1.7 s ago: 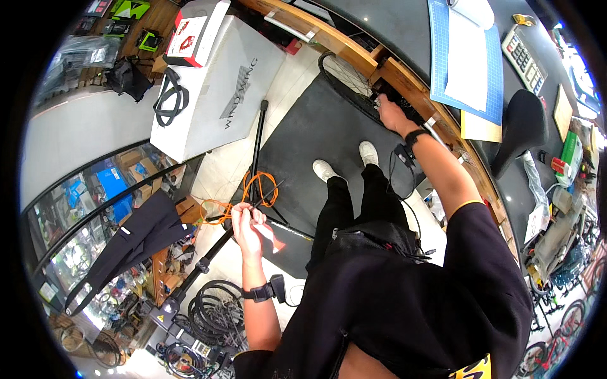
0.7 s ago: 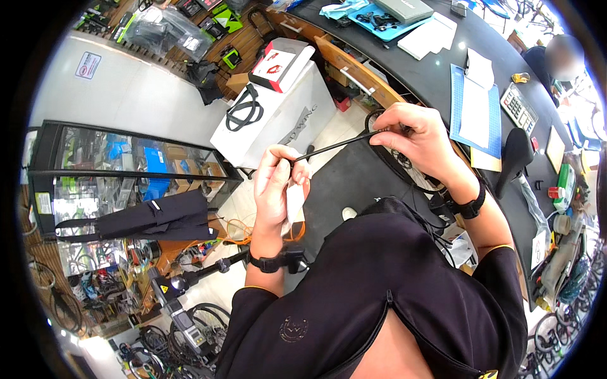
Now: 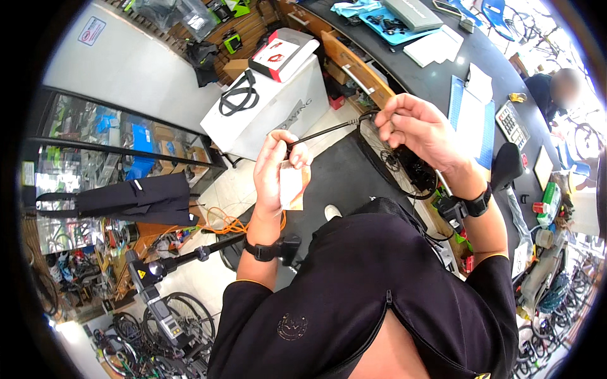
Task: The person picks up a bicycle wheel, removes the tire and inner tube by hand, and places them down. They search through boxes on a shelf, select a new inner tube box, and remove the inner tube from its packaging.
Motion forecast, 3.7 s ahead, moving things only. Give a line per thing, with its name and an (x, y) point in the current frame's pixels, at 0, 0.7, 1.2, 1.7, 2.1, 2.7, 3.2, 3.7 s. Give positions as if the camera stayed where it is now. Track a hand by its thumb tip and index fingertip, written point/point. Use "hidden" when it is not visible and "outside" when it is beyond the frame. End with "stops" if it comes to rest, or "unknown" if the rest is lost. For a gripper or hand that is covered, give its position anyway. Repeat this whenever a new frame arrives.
black quick-release skewer: (326, 131) (368, 143) (399, 181) (444, 194) (478, 216) (463, 219) (442, 247) (447, 293)
small plastic parts bag: (292, 187) (308, 195) (343, 206) (378, 206) (444, 217) hidden hidden hidden
left hand: (280, 144)/(292, 140) (328, 148)/(331, 159) (368, 173)/(364, 180) (419, 179)/(413, 189) (465, 201)/(460, 202) (450, 205)/(454, 202) (430, 225)/(435, 221) (441, 272)/(444, 270)
right hand: (397, 112)/(388, 110) (399, 152)/(396, 137) (423, 193)/(424, 189) (463, 217)/(470, 206) (496, 224)/(478, 238) (478, 234)/(471, 240) (448, 264)/(454, 267) (442, 312)/(448, 312)

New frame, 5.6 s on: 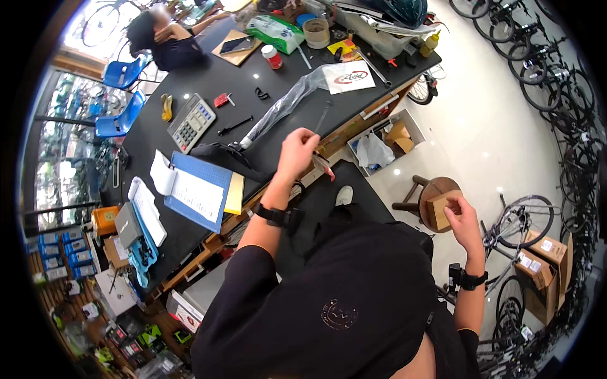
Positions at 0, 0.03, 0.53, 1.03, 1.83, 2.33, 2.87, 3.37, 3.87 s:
left hand: (317, 137)/(314, 138) (315, 135)/(312, 136) (307, 116)/(301, 114) (308, 120)/(305, 104) (395, 237)/(392, 234) (467, 219)/(462, 217) (517, 179)/(513, 175) (539, 145)/(536, 144) (549, 123)/(547, 123)
right hand: (447, 209)/(449, 200) (448, 211)/(450, 203) (450, 238)/(455, 233) (448, 283)/(450, 282) (479, 312)/(481, 310) (522, 297)/(522, 295) (557, 239)/(556, 239) (573, 192)/(573, 192) (583, 186)/(582, 188)

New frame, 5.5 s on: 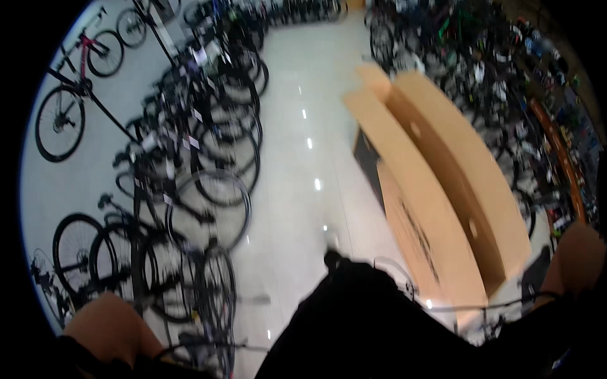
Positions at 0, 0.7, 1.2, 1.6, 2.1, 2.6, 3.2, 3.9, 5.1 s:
right hand: (520, 370)/(531, 298) outside outside outside (342, 41)/(345, 42) (341, 54)/(342, 55) (347, 21)/(349, 23) (361, 16)/(361, 17) (368, 7)/(368, 7)

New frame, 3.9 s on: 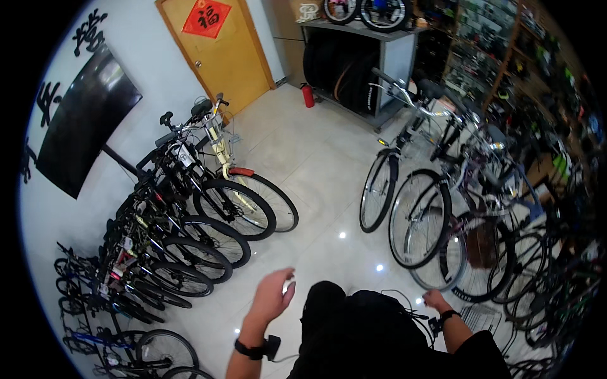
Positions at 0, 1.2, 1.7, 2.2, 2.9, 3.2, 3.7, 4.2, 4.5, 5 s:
black bicycle tire with label: hidden hidden (310, 45) (310, 54) (306, 39) (304, 38) (297, 28) (284, 27) (289, 35) (317, 46)
left hand: (297, 283)/(297, 271) (298, 38)/(302, 31) (286, 64)/(288, 62) (317, 55)/(315, 54) (306, 48)/(308, 48) (302, 48)/(303, 48) (281, 37)/(283, 37) (256, 24)/(255, 26) (249, 39)/(249, 41) (301, 48)/(306, 44)
right hand: (424, 299)/(424, 304) (362, 144)/(363, 146) (346, 84)/(347, 86) (330, 61)/(334, 62) (309, 57)/(310, 57) (323, 57)/(324, 59) (330, 47)/(331, 48) (308, 62)/(311, 59) (322, 56)/(326, 57) (330, 66)/(334, 64)

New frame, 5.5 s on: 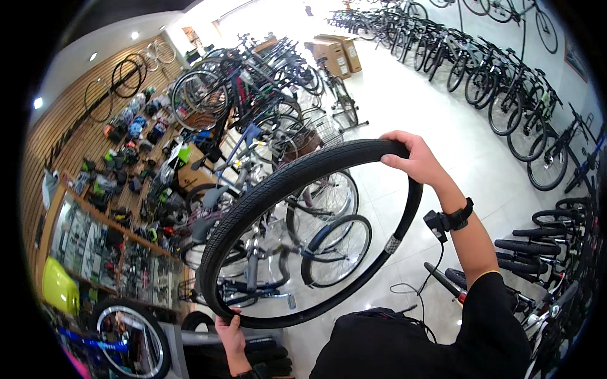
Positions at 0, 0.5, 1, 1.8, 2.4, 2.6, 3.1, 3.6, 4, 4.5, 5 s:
black bicycle tire with label: (311, 232) (375, 167) (377, 107) (427, 57) (400, 37) (399, 32) (403, 22) (391, 14) (387, 14) (380, 17) (367, 15)
left hand: (237, 315)/(231, 310) (309, 253)/(303, 241) (341, 155)/(340, 152) (377, 58)/(377, 66) (379, 42)/(377, 48) (380, 36)/(379, 42) (382, 26)/(381, 30) (371, 20)/(368, 19) (380, 17)/(377, 17) (365, 12)/(363, 12) (352, 19)/(352, 20)
right hand: (383, 159)/(382, 143) (432, 124)/(433, 112) (426, 92)/(425, 78) (484, 75)/(490, 87) (463, 44)/(468, 53) (456, 39)/(461, 47) (442, 30)/(445, 36) (404, 14)/(409, 16) (397, 16)/(399, 12) (409, 27)/(408, 29) (386, 18)/(389, 20)

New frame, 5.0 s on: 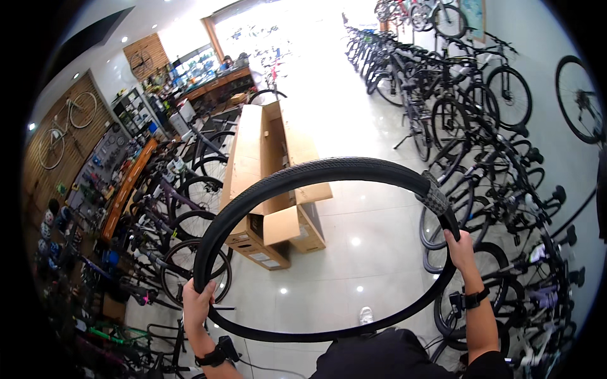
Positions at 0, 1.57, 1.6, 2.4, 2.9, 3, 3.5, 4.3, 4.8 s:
black bicycle tire with label: (325, 248) (316, 70) (317, 68) (315, 52) (300, 50) (300, 49) (298, 44) (276, 53) (266, 54)
left hand: (216, 283)/(212, 288) (291, 75)/(269, 75) (297, 70)/(276, 69) (305, 48)/(301, 47) (289, 45)/(285, 43) (287, 46)/(284, 43) (287, 44)/(283, 42) (267, 49)/(263, 50) (259, 51)/(256, 52)
right hand: (444, 232)/(452, 243) (323, 61)/(331, 61) (323, 60)/(331, 60) (328, 52)/(327, 50) (313, 51)/(316, 54) (313, 49)/(317, 52) (310, 40)/(313, 44) (285, 51)/(291, 53) (271, 55)/(276, 57)

